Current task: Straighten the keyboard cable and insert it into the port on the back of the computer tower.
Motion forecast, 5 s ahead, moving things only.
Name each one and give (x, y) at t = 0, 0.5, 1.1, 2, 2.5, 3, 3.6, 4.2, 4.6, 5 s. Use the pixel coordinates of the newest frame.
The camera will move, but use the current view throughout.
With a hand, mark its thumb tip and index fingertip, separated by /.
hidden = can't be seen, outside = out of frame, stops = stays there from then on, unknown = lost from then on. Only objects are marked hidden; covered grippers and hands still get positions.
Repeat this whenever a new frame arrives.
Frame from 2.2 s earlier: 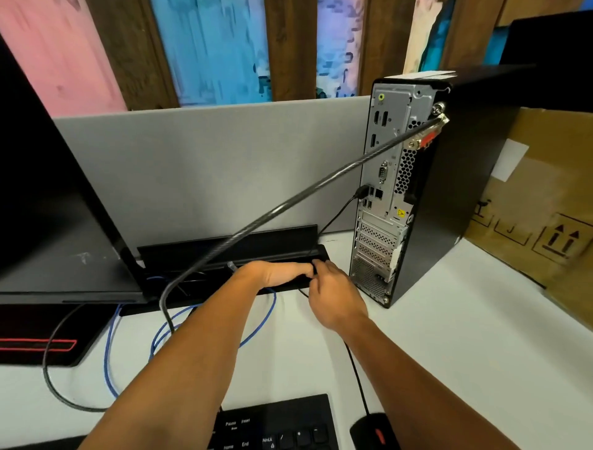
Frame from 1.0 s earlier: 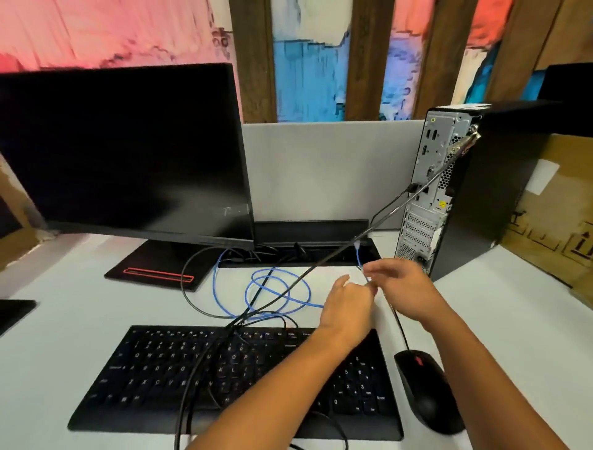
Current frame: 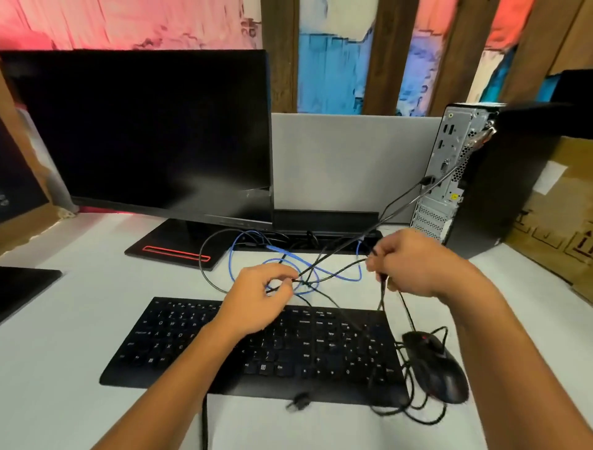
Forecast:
black keyboard cable: (382, 306) (428, 228) (338, 174) (305, 170) (357, 147) (331, 141) (339, 99) (400, 121) (392, 134) (352, 114)
thick gray security cable: (343, 247) (377, 250) (366, 268) stops
left hand: (288, 281)/(300, 279) (349, 259)/(340, 282) (315, 119)/(320, 140) outside (346, 86)/(336, 103) (297, 113)/(312, 127) outside (315, 35)/(301, 40) (421, 103)/(402, 123) (322, 105)/(320, 122)
right hand: (369, 264)/(378, 278) (444, 184)/(434, 187) (359, 171)/(376, 144) (311, 158)/(315, 170) (355, 116)/(352, 111) (391, 70)/(389, 72) (366, 53)/(353, 41) (451, 8)/(469, 40) (442, 0)/(462, 14) (450, 15)/(456, 23)

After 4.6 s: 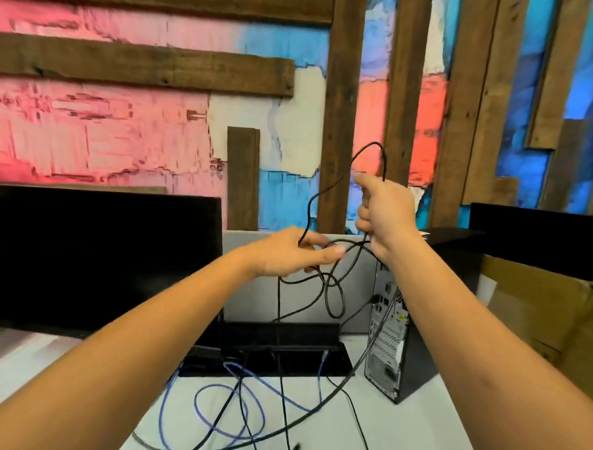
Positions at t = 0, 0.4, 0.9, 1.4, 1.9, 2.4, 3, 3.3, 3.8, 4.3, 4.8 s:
black keyboard cable: (329, 271) (297, 244) (293, 232) (286, 233) (290, 269) (310, 287) (288, 263) (290, 259) (291, 254) (297, 243) (284, 246)
left hand: (346, 252)/(337, 261) (273, 235)/(271, 249) (294, 201)/(297, 208) (273, 171)/(280, 175) (262, 205)/(282, 219) (290, 286)/(280, 329) (312, 189)/(323, 207) (304, 193)/(320, 212) (266, 270)/(253, 295) (254, 381)/(246, 414) (280, 277)/(259, 268)
right hand: (354, 176)/(369, 189) (363, 184)/(368, 190) (364, 189)/(346, 189) (278, 283)/(270, 292) (326, 259)/(321, 267) (360, 260)/(347, 265) (316, 232)/(298, 247) (297, 247)/(298, 247) (307, 248)/(294, 258) (337, 179)/(326, 183) (294, 210)/(286, 214)

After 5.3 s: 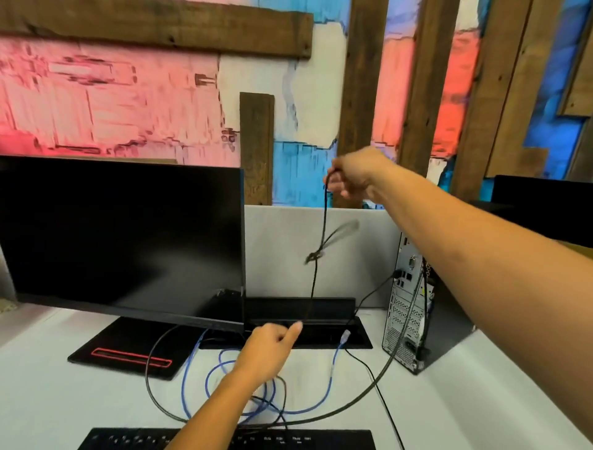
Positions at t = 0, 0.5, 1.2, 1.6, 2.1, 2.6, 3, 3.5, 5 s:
black keyboard cable: (318, 253) (289, 192) (284, 239) (296, 253) (249, 258) (306, 257) (321, 279) (258, 369) (293, 341)
left hand: (302, 321)/(281, 352) (268, 365)/(262, 373) (299, 355)/(278, 330) (284, 131)/(298, 170) (262, 192)/(274, 205) (316, 161)/(330, 172) (340, 228)/(318, 255) (245, 324)/(242, 353) (265, 292)/(256, 332)
right hand: (335, 160)/(328, 172) (344, 47)/(327, 60) (311, 69)/(296, 87) (271, 149)/(276, 168) (295, 147)/(302, 165) (264, 367)/(260, 381) (242, 412)/(276, 422) (247, 392)/(246, 397) (316, 342)/(282, 375)

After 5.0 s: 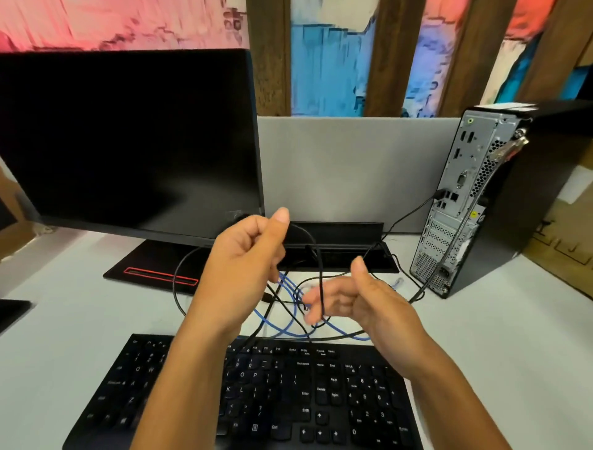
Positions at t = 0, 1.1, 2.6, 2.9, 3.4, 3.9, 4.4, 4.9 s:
black keyboard cable: (319, 264) (388, 197) (427, 155) (436, 162) (407, 143) (436, 123) outside (466, 37)
left hand: (285, 210)/(277, 254) (326, 235)/(346, 233) (339, 197)/(325, 206) (278, 114)/(292, 126) (395, 128)/(384, 155) (308, 104)/(306, 134) (380, 178)/(362, 196) (365, 156)/(345, 188)
right hand: (346, 266)/(307, 298) (377, 151)/(353, 183) (523, 17)/(481, 15) (436, 162)/(442, 190) (524, 42)/(549, 92) (422, 127)/(423, 155) outside outside

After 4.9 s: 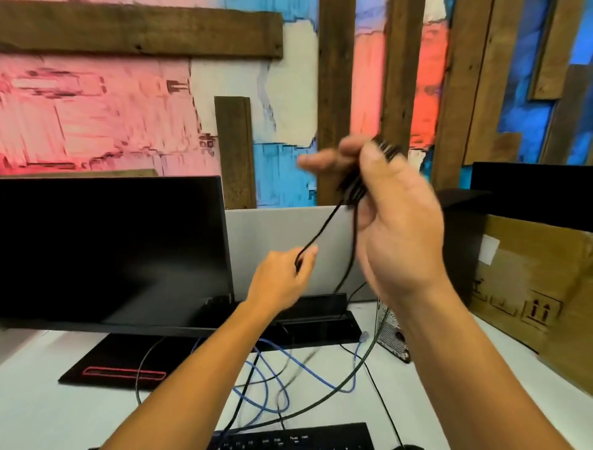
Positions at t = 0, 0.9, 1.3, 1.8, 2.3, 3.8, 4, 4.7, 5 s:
black keyboard cable: (359, 181) (342, 252) (379, 160) (351, 296) (356, 309) (370, 344) (367, 346) (377, 341) (374, 340)
left hand: (314, 247)/(301, 273) (289, 198)/(284, 225) (325, 248)/(316, 263) (301, 237)/(281, 231) (318, 245)/(323, 238) (383, 263)/(374, 266) (382, 267)/(375, 269) (390, 265)/(384, 270) (365, 260)/(360, 262)
right hand: (360, 159)/(332, 160) (329, 259)/(322, 278) (375, 151)/(350, 139) (342, 292)/(335, 323) (350, 302)/(338, 327) (347, 330)/(340, 349) (339, 336)/(336, 351) (351, 334)/(346, 347) (353, 328)/(346, 347)

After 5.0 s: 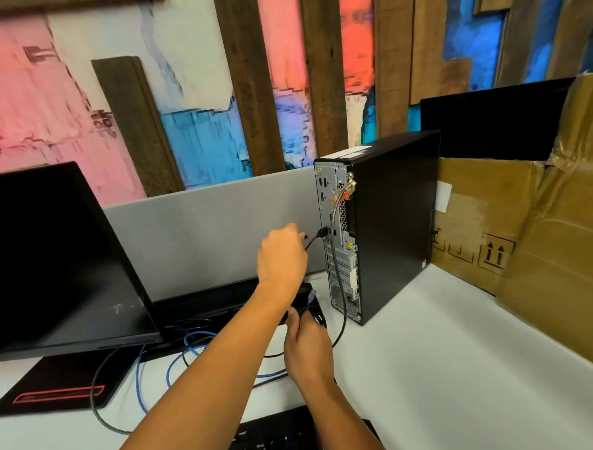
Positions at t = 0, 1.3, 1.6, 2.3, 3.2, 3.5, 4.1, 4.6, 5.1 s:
black keyboard cable: (317, 315) (322, 318) (317, 310) (300, 314) (271, 289) (295, 296) (290, 306) (278, 307) (274, 305)
left hand: (300, 231)/(296, 234) (316, 234)/(318, 252) (317, 236)/(316, 242) (288, 235)/(298, 248) (266, 294)/(268, 295) (281, 305)/(284, 304) (281, 309)/(289, 309) (270, 311)/(286, 297) (288, 323)/(290, 311)
right hand: (293, 308)/(290, 327) (285, 335)/(289, 338) (292, 312)/(289, 328) (288, 324)/(281, 338) (275, 284)/(274, 288) (299, 300)/(299, 299) (269, 333)/(281, 312) (286, 314)/(289, 313) (261, 306)/(282, 291)

